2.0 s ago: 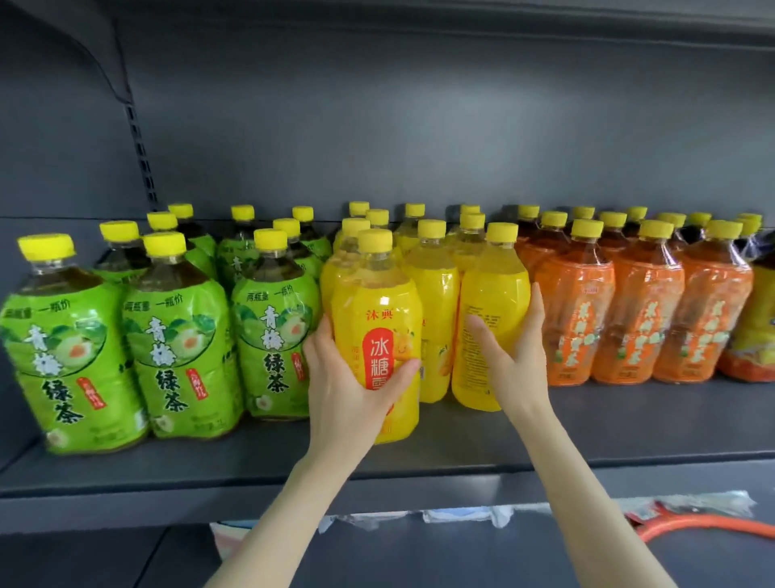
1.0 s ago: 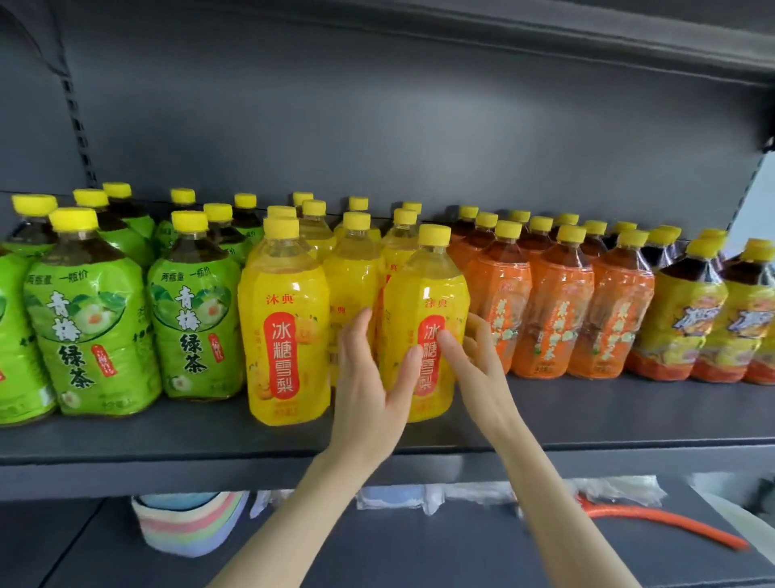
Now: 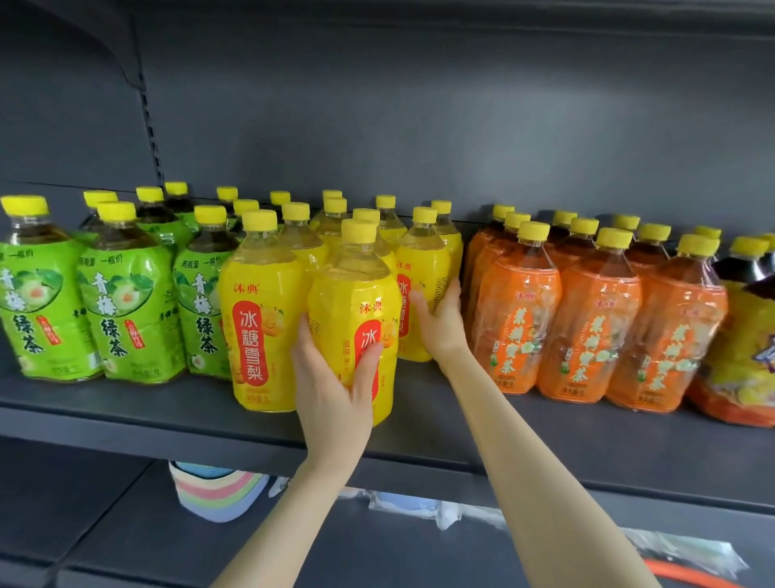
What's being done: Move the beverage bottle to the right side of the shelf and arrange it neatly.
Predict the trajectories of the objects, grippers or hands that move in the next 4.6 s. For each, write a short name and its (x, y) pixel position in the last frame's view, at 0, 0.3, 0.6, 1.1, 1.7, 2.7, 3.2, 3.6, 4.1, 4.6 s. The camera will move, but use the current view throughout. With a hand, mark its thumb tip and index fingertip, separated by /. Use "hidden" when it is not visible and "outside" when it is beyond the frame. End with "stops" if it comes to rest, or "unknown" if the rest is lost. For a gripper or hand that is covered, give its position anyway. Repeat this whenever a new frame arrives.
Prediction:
yellow pear drink bottle: (354, 327) (353, 327) (357, 329) (398, 336) (441, 328) (440, 305) stops
yellow pear drink bottle: (421, 287) (433, 298) (439, 309) (438, 275) stops
left hand: (376, 341)/(302, 306) (373, 343)/(304, 307) (373, 347)/(311, 305) (401, 355)/(365, 307) (418, 342)/(421, 306) (427, 320)/(404, 279) (424, 314)/(405, 288) (460, 338)/(421, 294) (459, 336)/(421, 292) (455, 336)/(414, 294)
right hand: (413, 286)/(453, 269) (425, 296)/(460, 278) (431, 312)/(472, 286) (471, 315)/(476, 313) (456, 360)/(463, 313) (454, 334)/(483, 289) (466, 306)/(495, 269) (419, 232)/(455, 205) (420, 232)/(439, 203) (422, 228)/(450, 196)

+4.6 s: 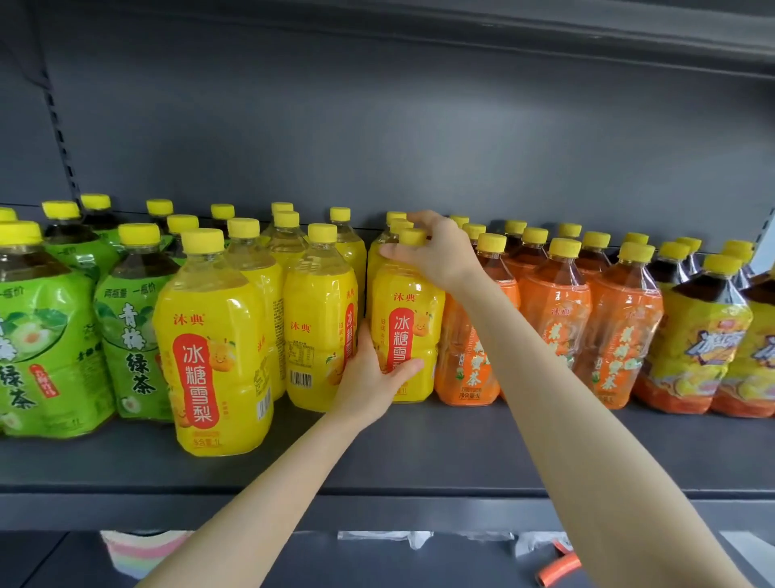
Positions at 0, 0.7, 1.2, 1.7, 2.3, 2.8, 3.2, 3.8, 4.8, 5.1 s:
yellow pear drink bottle: (214, 348) (218, 349) (225, 351) (230, 357) (238, 356) (265, 355) (324, 342) (331, 330) (332, 318) (330, 317)
yellow pear drink bottle: (321, 320) (321, 321) (326, 339) (348, 342) (348, 325) (350, 285) stops
left hand: (421, 352)/(376, 310) (267, 391)/(159, 348) (243, 406)/(183, 334) (223, 404)/(191, 351) (237, 400)/(198, 343) (258, 396)/(231, 336) (294, 344)/(272, 286) (327, 327)/(304, 257) (322, 324)/(304, 266) (249, 293)/(226, 242)
right hand: (382, 243)/(408, 210) (297, 307)/(349, 259) (288, 321)/(360, 277) (305, 348)/(340, 331) (332, 352)/(373, 286) (340, 337)/(355, 316) (344, 380)/(375, 322) (342, 368)/(379, 312) (347, 363)/(382, 304) (326, 352)/(348, 315)

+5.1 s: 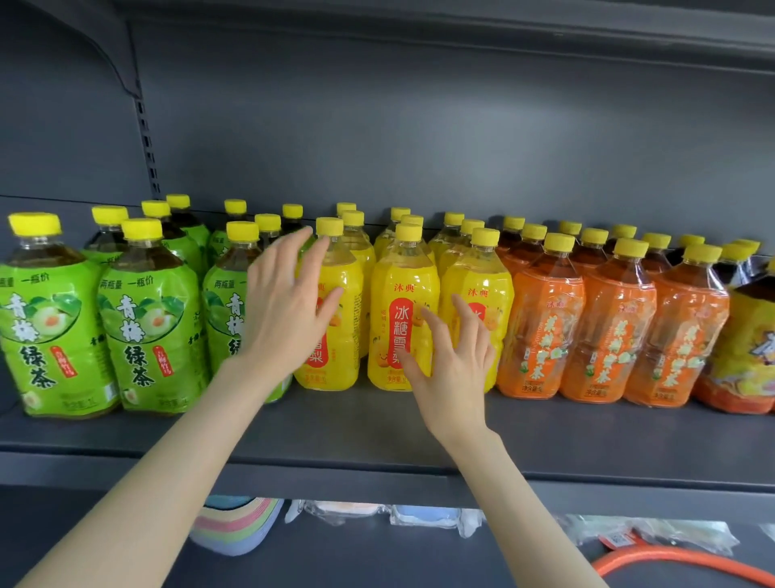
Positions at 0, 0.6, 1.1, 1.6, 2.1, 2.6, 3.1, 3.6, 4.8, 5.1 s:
yellow pear drink bottle: (354, 281) hidden hidden (348, 280) (332, 286) (345, 279) stops
left hand: (338, 287)/(318, 240) (352, 234)/(348, 207) (359, 239)/(352, 212) (361, 204)/(362, 211) (355, 218)/(346, 224) (355, 187)/(349, 210) (344, 262)/(355, 218) (353, 311)/(302, 251) (399, 204)/(395, 199) (383, 206)/(377, 205)
right hand: (403, 342)/(424, 309) (334, 337)/(368, 299) (331, 337)/(367, 286) (324, 341)/(359, 270) (314, 339)/(357, 274) (316, 345)/(358, 275) (331, 361)/(361, 276) (392, 333)/(429, 272) (417, 207)/(421, 203) (401, 227)/(402, 216)

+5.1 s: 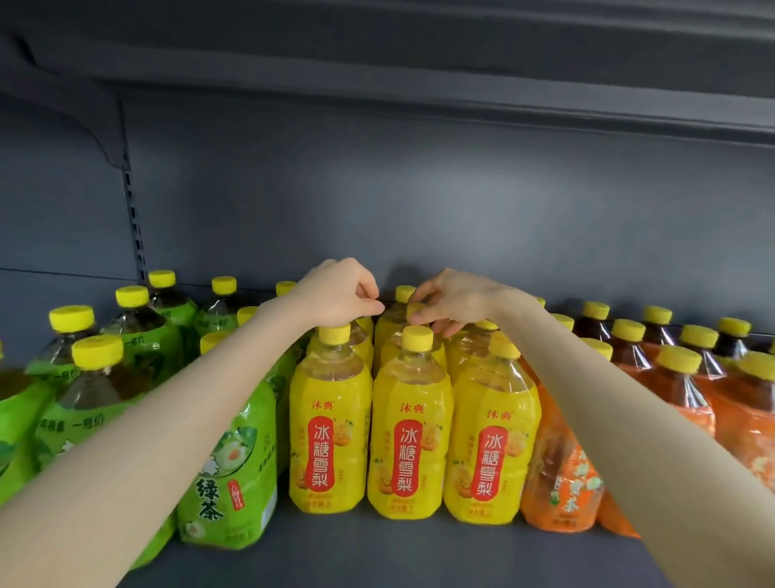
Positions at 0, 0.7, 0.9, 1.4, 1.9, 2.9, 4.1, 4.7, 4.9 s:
green plum tea bottle: (109, 458) (109, 458) (109, 458) (109, 458) (109, 458) (109, 458) (106, 446) (112, 431) (112, 431)
green plum tea bottle: (226, 446) (226, 446) (226, 446) (226, 446) (226, 446) (226, 446) (206, 445) (221, 435) (227, 428)
left hand: (386, 301)/(380, 294) (370, 286)/(361, 289) (386, 346)/(351, 297) (409, 477)/(301, 400) (402, 475)/(297, 403) (146, 514)/(146, 503) (151, 511)/(130, 447) (228, 494)/(197, 385) (218, 480)/(202, 378)
right hand: (407, 320)/(407, 301) (406, 293)/(408, 281) (455, 327)/(458, 302) (448, 489)/(518, 405) (450, 497)/(505, 417) (308, 489)/(307, 485) (190, 441)/(263, 376) (229, 377)/(246, 325) (241, 441)/(260, 396)

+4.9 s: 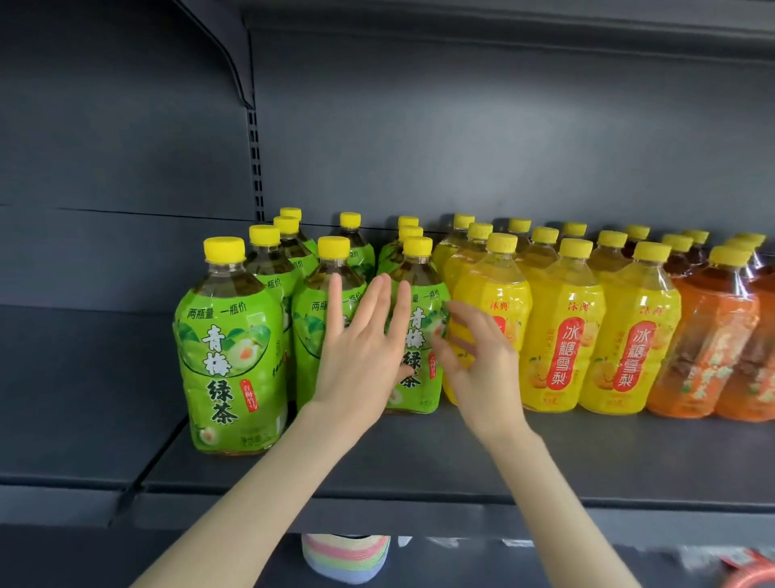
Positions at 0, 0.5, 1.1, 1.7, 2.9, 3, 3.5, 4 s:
green plum tea bottle: (231, 352) (231, 352) (231, 352) (231, 352) (307, 356) (325, 352) (337, 333) (341, 322)
left hand: (403, 376)/(390, 285) (397, 316)/(392, 251) (405, 313)/(431, 219) (295, 340)/(276, 306) (302, 365)/(279, 285) (323, 362)/(298, 287) (337, 340)/(314, 285) (340, 328)/(319, 281)
right hand: (432, 338)/(442, 300) (408, 368)/(447, 325) (404, 387)/(448, 331) (363, 371)/(382, 338) (314, 412)/(355, 344) (324, 416)/(370, 336) (338, 381)/(387, 308) (346, 362)/(384, 301)

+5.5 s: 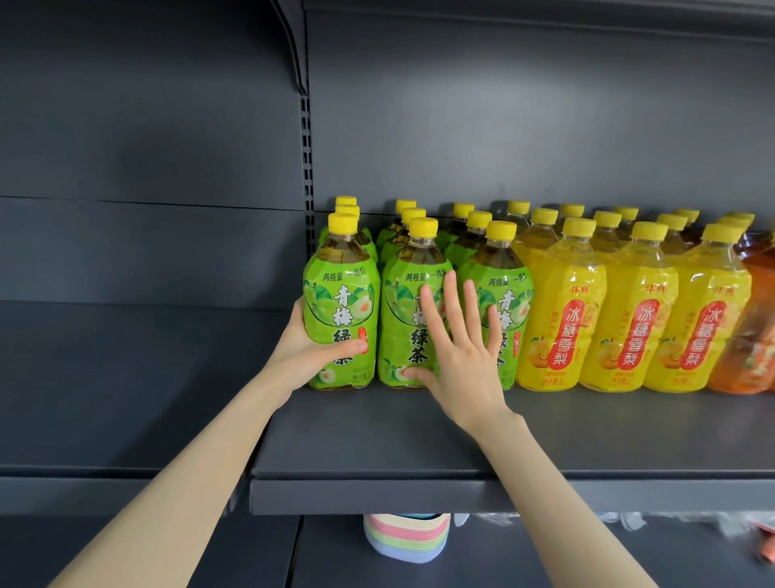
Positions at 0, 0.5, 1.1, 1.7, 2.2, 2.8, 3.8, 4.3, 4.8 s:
left hand: (366, 346)/(331, 294) (287, 239)/(317, 240) (341, 203)/(358, 213) (331, 209)/(344, 214) (299, 284)/(341, 293) (294, 283)/(339, 290) (412, 330)/(298, 286) (423, 341)/(340, 290) (433, 349)/(371, 305)
right hand: (402, 374)/(430, 282) (353, 262)/(369, 219) (323, 234)/(350, 206) (320, 235)/(348, 209) (347, 338)/(368, 298) (351, 348)/(368, 302) (463, 364)/(499, 290) (470, 368)/(503, 296) (480, 366)/(505, 299)

